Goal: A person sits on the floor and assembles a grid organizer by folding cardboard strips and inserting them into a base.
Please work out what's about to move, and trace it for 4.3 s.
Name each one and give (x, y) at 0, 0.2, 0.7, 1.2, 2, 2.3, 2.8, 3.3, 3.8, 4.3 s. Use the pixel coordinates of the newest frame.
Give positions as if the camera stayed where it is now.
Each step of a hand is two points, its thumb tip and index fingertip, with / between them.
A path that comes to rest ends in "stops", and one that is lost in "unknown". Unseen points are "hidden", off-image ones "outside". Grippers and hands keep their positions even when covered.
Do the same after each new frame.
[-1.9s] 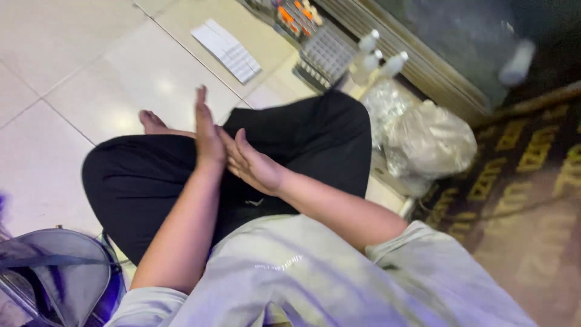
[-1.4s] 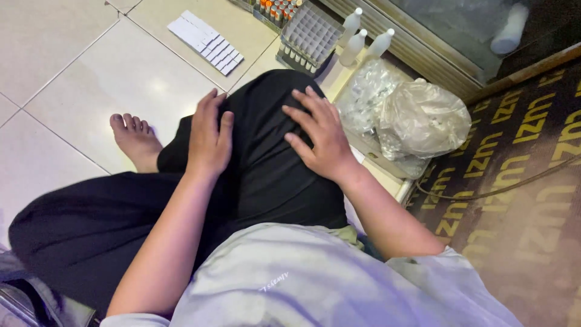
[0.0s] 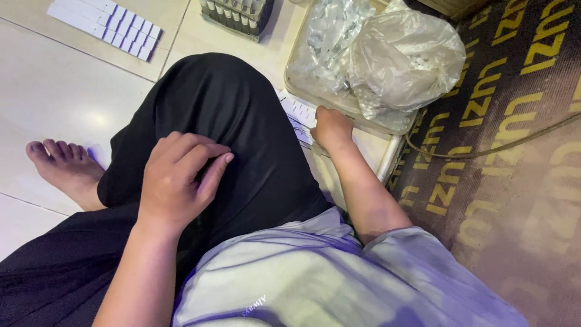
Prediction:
white slotted cardboard strip: (299, 110) (302, 110) (309, 91) (258, 122) (229, 152) (229, 157) (215, 186) (149, 223) (136, 249) (127, 245)
white slotted cardboard strip: hidden hidden hidden hidden (233, 156) (235, 156) (216, 187) (192, 164) (177, 129) (150, 146)
left hand: (229, 152)/(225, 157) (227, 157)/(224, 161) (215, 160)/(217, 163) (221, 161)/(227, 159) (218, 156)/(224, 154) (217, 164)/(218, 152) (199, 195)/(206, 184) (128, 248)/(135, 232) (107, 286)/(109, 256) (100, 286)/(98, 255)
right hand: (315, 130)/(321, 122) (312, 129)/(321, 124) (321, 117)/(330, 104) (266, 153)/(278, 130) (233, 169)/(249, 160) (245, 157)/(247, 155) (214, 160)/(199, 132) (193, 144)/(176, 120) (180, 132)/(140, 101) (168, 174)/(160, 158)

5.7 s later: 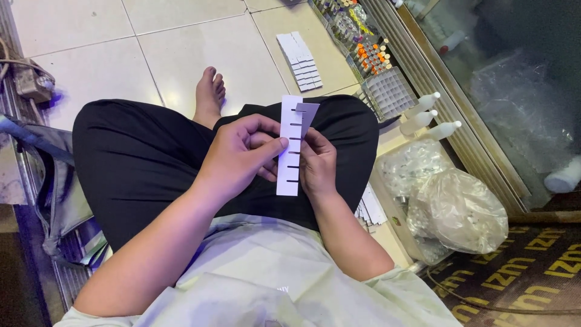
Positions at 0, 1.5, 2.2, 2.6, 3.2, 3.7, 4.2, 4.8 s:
white slotted cardboard strip: (290, 145) (293, 149) (294, 147) (291, 143) (294, 144) (304, 151) (331, 166) (336, 171)
white slotted cardboard strip: (306, 119) (296, 110) (296, 107) (294, 101) (296, 102) (310, 110) (341, 129) (347, 135)
left hand: (283, 144)/(285, 133) (287, 146)/(288, 138) (287, 144)/(289, 136) (285, 140)/(287, 131) (286, 141)/(287, 133) (296, 149)/(298, 140) (326, 163)/(327, 156) (331, 169)/(333, 162)
right hand: (296, 138)/(297, 132) (285, 139)/(288, 134) (281, 146)/(284, 131) (301, 138)/(295, 124) (349, 152)/(353, 134) (370, 185)/(374, 185) (364, 202)/(376, 202) (370, 206)/(372, 199)

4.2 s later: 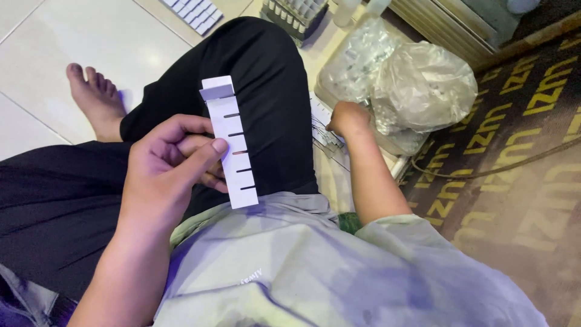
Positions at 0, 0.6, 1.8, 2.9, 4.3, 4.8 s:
white slotted cardboard strip: (231, 143) (241, 146) (221, 148) (180, 152) (139, 158) (133, 155)
white slotted cardboard strip: (217, 92) (229, 96) (205, 99) (151, 101) (98, 109) (87, 106)
white slotted cardboard strip: hidden (319, 115) (335, 101) (273, 100) (179, 71) (199, 65)
left hand: (221, 145)/(222, 132) (231, 148)/(233, 135) (212, 152)/(212, 137) (168, 157)/(171, 140) (121, 162)/(125, 142) (114, 157)/(121, 140)
right hand: (325, 130)/(338, 122) (335, 128)/(335, 119) (329, 105)/(326, 101) (261, 91)/(264, 78) (188, 76)/(175, 67) (209, 79)/(208, 79)

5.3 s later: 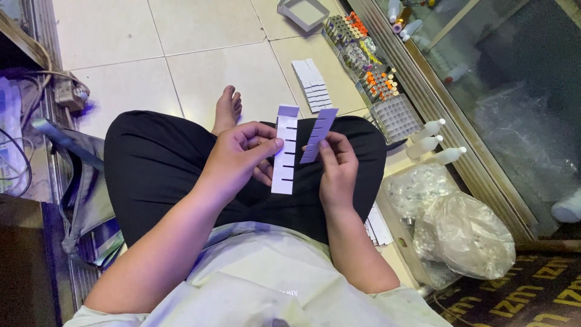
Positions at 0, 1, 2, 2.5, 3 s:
white slotted cardboard strip: (319, 135) (301, 140) (293, 131) (288, 126) (287, 125)
right hand: (323, 142)/(320, 137) (306, 147)/(303, 144) (300, 148)/(295, 145) (298, 150)/(293, 144) (296, 152)/(292, 143)

